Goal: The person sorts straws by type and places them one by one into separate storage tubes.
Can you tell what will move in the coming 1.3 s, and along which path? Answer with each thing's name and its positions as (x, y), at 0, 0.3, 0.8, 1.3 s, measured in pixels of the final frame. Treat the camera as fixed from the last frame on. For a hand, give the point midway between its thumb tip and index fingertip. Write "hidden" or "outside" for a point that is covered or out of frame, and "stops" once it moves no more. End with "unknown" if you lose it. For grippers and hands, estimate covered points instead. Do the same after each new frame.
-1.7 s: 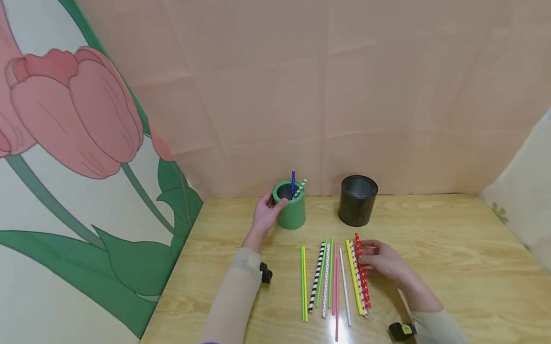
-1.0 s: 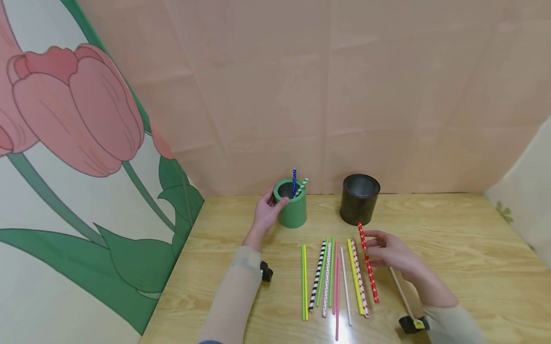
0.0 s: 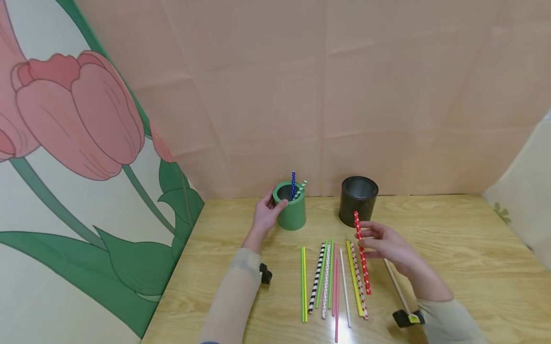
red straw with white pattern: (362, 252) (358, 242) (348, 229) (344, 210)
right hand: (368, 233) (367, 223) (362, 208) (363, 196)

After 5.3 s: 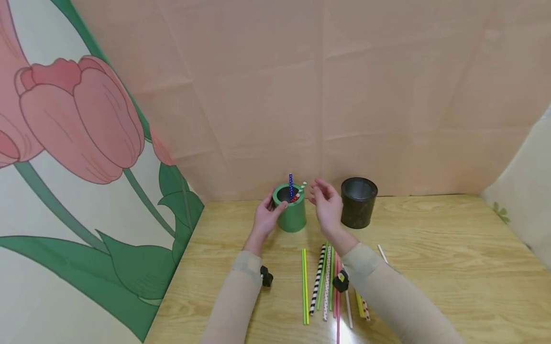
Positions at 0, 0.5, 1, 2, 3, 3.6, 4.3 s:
white straw with red hearts: (366, 309) (366, 309) (366, 309) (366, 309) (366, 309) (372, 261) (377, 260)
right hand: (326, 183) (335, 188) (355, 205) (370, 236) (366, 251) (365, 256) (366, 258)

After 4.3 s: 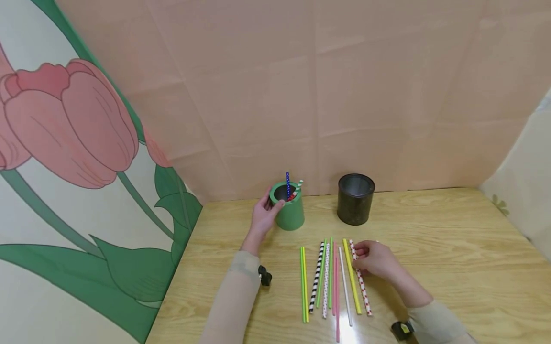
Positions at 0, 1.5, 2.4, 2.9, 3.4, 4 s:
white straw with red hearts: (361, 278) (365, 272) (369, 270) (370, 268) (371, 265) (360, 245)
thick yellow straw: (352, 276) (352, 276) (360, 277) (365, 276) stops
right hand: (364, 258) (369, 251) (373, 248) (376, 249) (377, 246) (366, 222)

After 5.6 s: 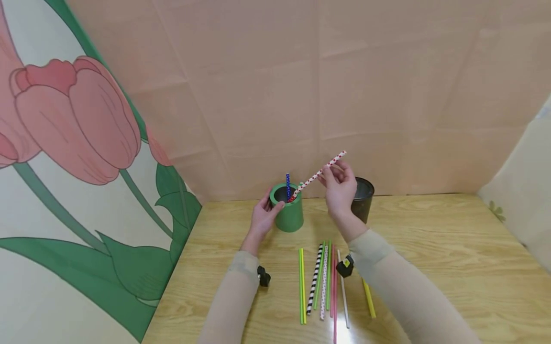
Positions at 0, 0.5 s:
white straw with red hearts: (318, 174) (305, 180)
right hand: (338, 164) (321, 172)

